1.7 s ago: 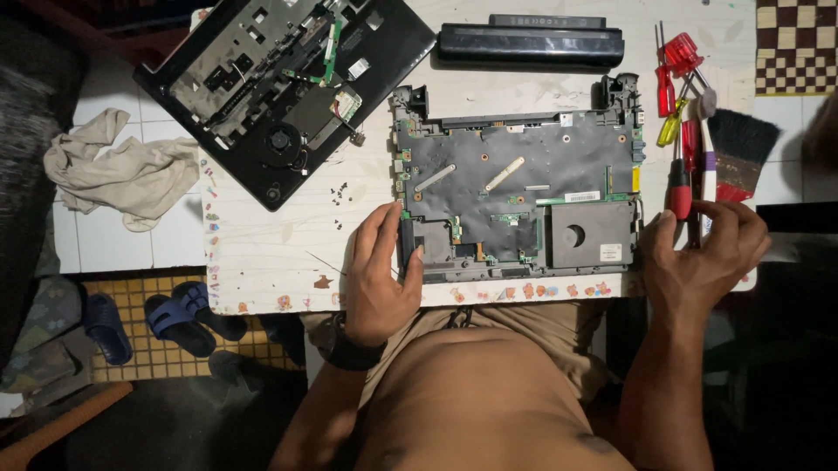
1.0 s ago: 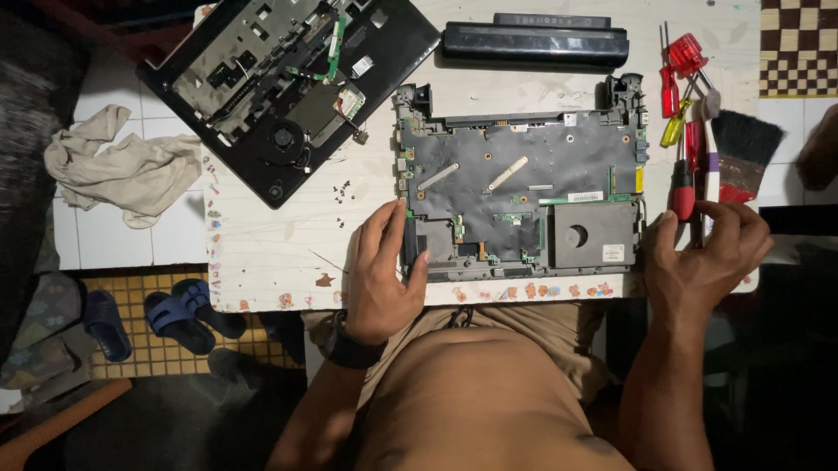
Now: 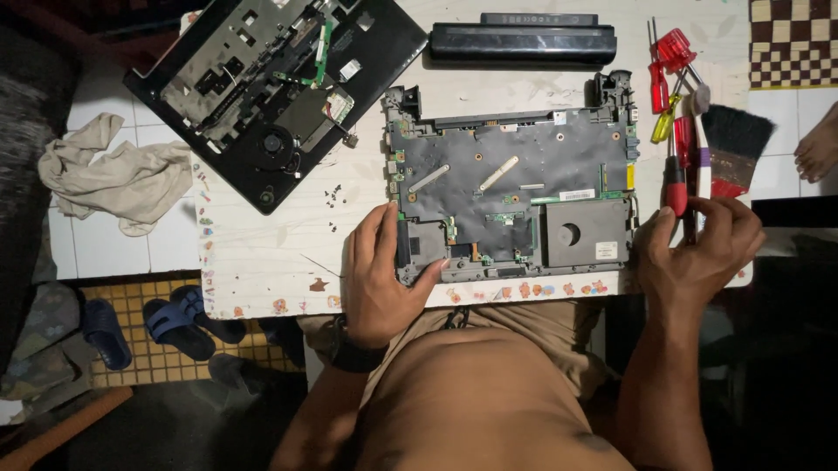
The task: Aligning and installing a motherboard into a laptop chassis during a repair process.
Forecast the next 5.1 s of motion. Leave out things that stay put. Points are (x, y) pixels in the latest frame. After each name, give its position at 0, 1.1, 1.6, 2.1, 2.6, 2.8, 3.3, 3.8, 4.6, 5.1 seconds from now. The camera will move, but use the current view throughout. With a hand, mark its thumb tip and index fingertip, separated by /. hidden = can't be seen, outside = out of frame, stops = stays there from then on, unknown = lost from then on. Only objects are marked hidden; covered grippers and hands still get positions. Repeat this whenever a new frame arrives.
laptop motherboard with black film: (511, 177) (511, 176) (528, 168) (550, 105) (530, 140) (532, 143) (539, 281) (525, 262) (519, 250) (520, 245)
left hand: (444, 257)/(395, 206) (401, 238)/(389, 201) (398, 235)/(376, 196) (359, 207)/(315, 147) (374, 218)/(343, 162) (378, 224)/(339, 160) (362, 237)/(368, 246) (372, 219)/(370, 231) (342, 227)/(377, 222) (352, 226)/(380, 221)
right hand: (671, 214)/(691, 208) (626, 191)/(636, 189) (668, 173)/(682, 169) (753, 147)/(771, 143) (685, 164)/(703, 163) (681, 174)/(698, 166) (729, 254)/(710, 232) (675, 234)/(689, 208) (664, 259)/(661, 201) (635, 204)/(651, 201)

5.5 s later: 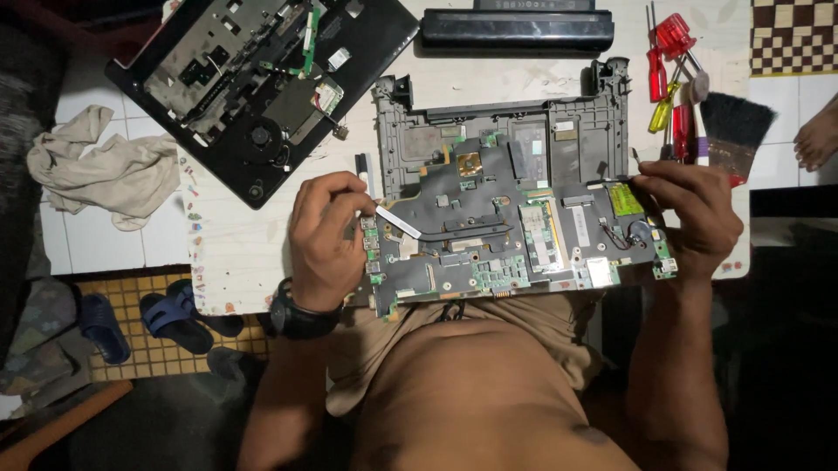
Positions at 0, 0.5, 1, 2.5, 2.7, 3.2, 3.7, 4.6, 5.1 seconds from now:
laptop motherboard with black film: (509, 235) (510, 231) (508, 218) (504, 209) stops
small wireless card with white label: (327, 96) (327, 96) (327, 96) (327, 96) (327, 96) (327, 96) (329, 100) (327, 82) (452, 241)
left hand: (344, 215)/(367, 207) (340, 217)/(366, 203) (338, 200)/(388, 162) (354, 203)/(389, 159) (352, 205)/(386, 158) (352, 184)/(371, 140) (335, 116)/(319, 93) (332, 90)/(312, 82) (457, 251)/(446, 231)
right hand: (628, 191)/(642, 180) (626, 181)/(643, 171) (620, 173)/(631, 163) (625, 185)/(613, 157) (629, 189)/(613, 154) (628, 204)/(619, 159) (635, 200)/(632, 179) (636, 214)/(646, 190) (531, 273)/(538, 244)

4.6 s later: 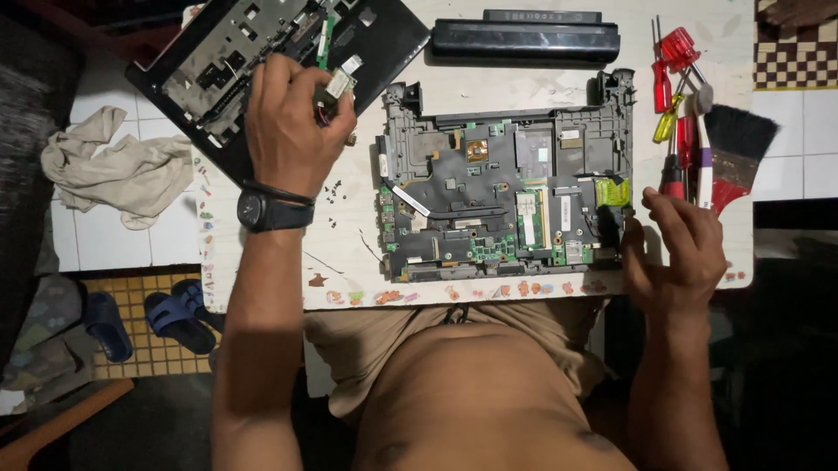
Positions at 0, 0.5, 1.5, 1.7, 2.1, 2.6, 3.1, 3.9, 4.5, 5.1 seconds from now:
small wireless card with white label: (338, 85) (457, 241) stops
left hand: (342, 93)/(323, 84) (461, 253)/(450, 232) (452, 257)/(451, 238) (451, 258)/(447, 241) (454, 256)/(445, 226) stops
right hand: (639, 220)/(648, 196) (534, 275)/(541, 247) (475, 267)/(464, 249) (472, 265)/(463, 246) (472, 260)/(464, 244) (466, 261)/(463, 229) (467, 261)/(461, 230) (467, 257)/(463, 230) stops

